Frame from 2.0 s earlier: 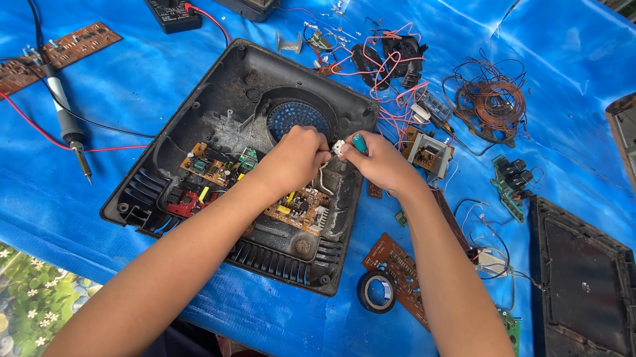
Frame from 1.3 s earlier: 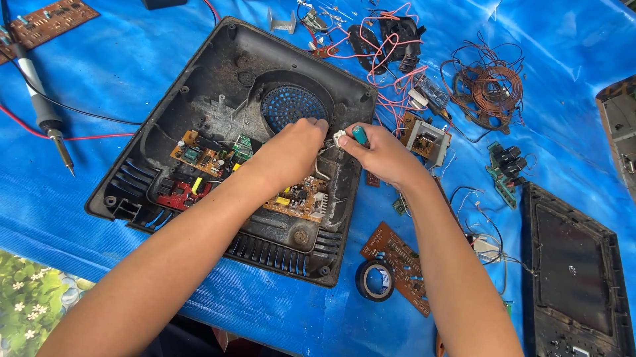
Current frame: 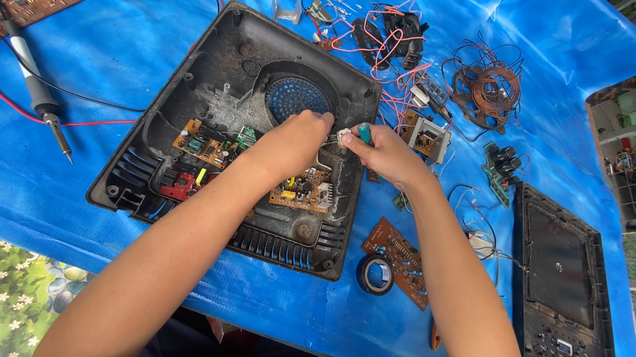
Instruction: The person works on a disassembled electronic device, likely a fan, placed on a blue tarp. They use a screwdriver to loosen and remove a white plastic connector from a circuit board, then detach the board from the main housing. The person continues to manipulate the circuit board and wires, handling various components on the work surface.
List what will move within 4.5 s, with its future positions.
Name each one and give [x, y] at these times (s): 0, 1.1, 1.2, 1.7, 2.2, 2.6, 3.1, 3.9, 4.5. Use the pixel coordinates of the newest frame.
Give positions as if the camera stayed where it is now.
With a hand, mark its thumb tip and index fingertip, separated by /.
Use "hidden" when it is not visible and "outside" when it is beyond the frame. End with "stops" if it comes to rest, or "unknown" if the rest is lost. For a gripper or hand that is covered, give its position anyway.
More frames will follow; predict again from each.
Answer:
left hand: [318, 137]/[321, 126] [311, 143]/[319, 132] [311, 144]/[320, 133] [309, 146]/[318, 135] [307, 145]/[318, 134] [304, 145]/[318, 134] [308, 143]/[321, 134] [312, 142]/[321, 127] [316, 141]/[323, 134]

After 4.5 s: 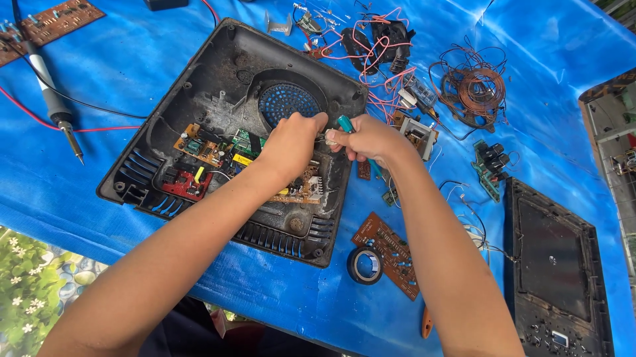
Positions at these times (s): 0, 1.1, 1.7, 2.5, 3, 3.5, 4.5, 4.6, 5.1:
teal-handled screwdriver: [348, 127] [346, 127] [345, 128] [351, 125] [345, 136] stops
left hand: [309, 137]/[316, 131] [309, 145]/[306, 141] [307, 148]/[307, 141] [307, 141]/[307, 135] [312, 137]/[313, 134] [315, 138]/[315, 137] [314, 139]/[312, 140] stops
right hand: [332, 133]/[333, 149] [327, 137]/[332, 150] [329, 139]/[334, 150] [341, 130]/[335, 142] [334, 141]/[328, 127] [331, 144]/[330, 125] [332, 143]/[328, 125] [332, 143]/[328, 130] [330, 142]/[327, 130]

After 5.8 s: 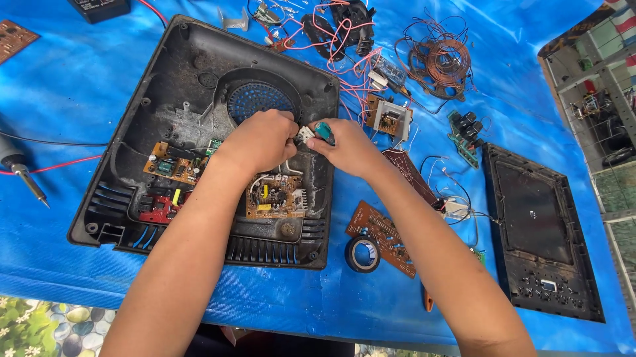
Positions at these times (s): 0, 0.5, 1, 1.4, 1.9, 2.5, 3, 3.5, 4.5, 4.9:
teal-handled screwdriver: [324, 132] [323, 132] [320, 134] [320, 133] [323, 132] [323, 131] [324, 156] [399, 159] [375, 165] [384, 185]
white plastic connector: [305, 133] [305, 134] [304, 134] [304, 133] [304, 132] [303, 131] [307, 131] [315, 127] [344, 140] [357, 161]
white plastic connector: hidden hidden hidden [306, 166] [306, 166] [306, 166] [308, 167] [356, 142] hidden hidden
tan circuit board with white wires: [275, 196] [275, 196] [275, 196] [275, 196] [275, 196] [275, 196] [275, 196] [276, 201] [293, 193] [296, 196]
left hand: [286, 138]/[284, 145] [286, 139]/[283, 146] [287, 140]/[282, 145] [284, 140]/[278, 152] [285, 134]/[276, 149] [286, 139]/[279, 152] [287, 142]/[275, 152] [295, 143]/[282, 144] [320, 150]/[313, 147] [317, 138]/[311, 139]
right hand: [310, 142]/[309, 132] [314, 140]/[310, 136] [310, 140]/[308, 136] [312, 137]/[310, 138] [312, 138]/[308, 134] [313, 138]/[306, 129] [317, 164]/[316, 159] [365, 144]/[352, 135] [343, 150]/[344, 131] [354, 168]/[354, 153]

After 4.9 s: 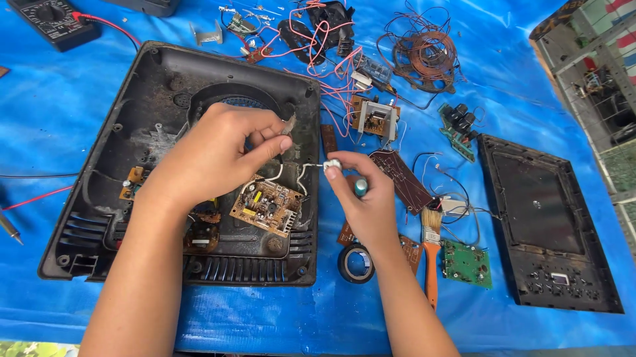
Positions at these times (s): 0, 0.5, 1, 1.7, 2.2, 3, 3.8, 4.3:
teal-handled screwdriver: [361, 186] [352, 211] [366, 203] [383, 211] [396, 201] [388, 203] [387, 203] [381, 203]
white plastic connector: [332, 165] [338, 180] [353, 176] [347, 181] [347, 188] [339, 195] [341, 195] [337, 201]
tan circuit board with white wires: [266, 205] [276, 223] [264, 241] [274, 261] [266, 243] hidden hidden hidden
left hand: [283, 146]/[277, 147] [240, 179]/[248, 173] [124, 266]/[137, 237] [292, 265]/[292, 255] [322, 224]/[325, 228] [320, 218]/[322, 228] [337, 232]/[322, 227] [322, 208]/[328, 209]
right hand: [328, 172]/[329, 157] [334, 188]/[339, 172] [349, 185]/[354, 169] [352, 186]/[349, 173] [360, 183]/[346, 173] [350, 188]/[337, 182] [355, 184]/[337, 181] [345, 195]/[331, 186]

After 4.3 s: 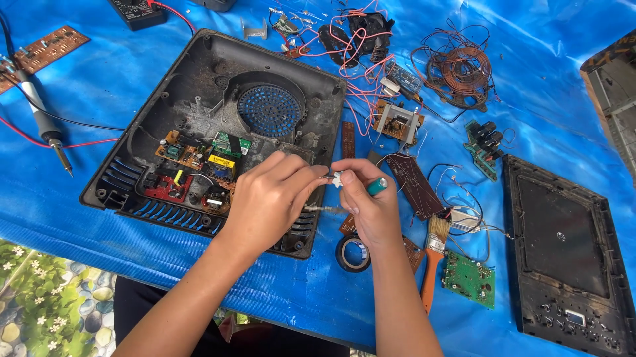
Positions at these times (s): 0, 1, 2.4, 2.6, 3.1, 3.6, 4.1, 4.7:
teal-handled screwdriver: [377, 186] [375, 192] [371, 189] [372, 191] [349, 200] [355, 194] [375, 180] [379, 174]
white plastic connector: [338, 178] [341, 173] [339, 165] [333, 153] [288, 135] [288, 149] [274, 155] [281, 145]
tan circuit board with white wires: hidden [251, 202] [250, 201] [273, 216] [267, 217] [269, 211] [271, 208] [275, 205]
left hand: [319, 174]/[324, 176] [320, 176]/[319, 181] [318, 180]/[317, 185] [307, 168]/[308, 177] [282, 162]/[287, 168] [280, 158]/[285, 165] [268, 167]/[268, 154] [276, 177]/[282, 137]
right hand: [345, 174]/[335, 165] [345, 176]/[341, 164] [350, 166]/[343, 156] [358, 165]/[343, 151] [334, 177]/[327, 166] [342, 170]/[338, 163] [366, 162]/[384, 149] [379, 176]/[377, 165]

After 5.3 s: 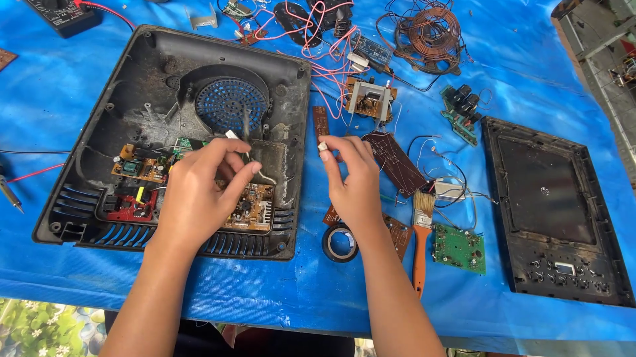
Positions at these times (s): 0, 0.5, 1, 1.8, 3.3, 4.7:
white plastic connector: [232, 136] [232, 136] [232, 136] [232, 136] [232, 136] [273, 138]
white plastic connector: [323, 147] [299, 157] [297, 165] [292, 166] [285, 175] [304, 160]
left hand: [255, 168]/[249, 153] [255, 180]/[269, 176] [257, 180]/[261, 192] [263, 179]/[262, 194] [268, 183]/[267, 198] [266, 147]/[271, 136]
right hand: [325, 150]/[316, 140] [308, 161]/[298, 144] [307, 167]/[295, 154] [303, 164]/[295, 151] [293, 172]/[287, 160] [307, 162]/[302, 147]

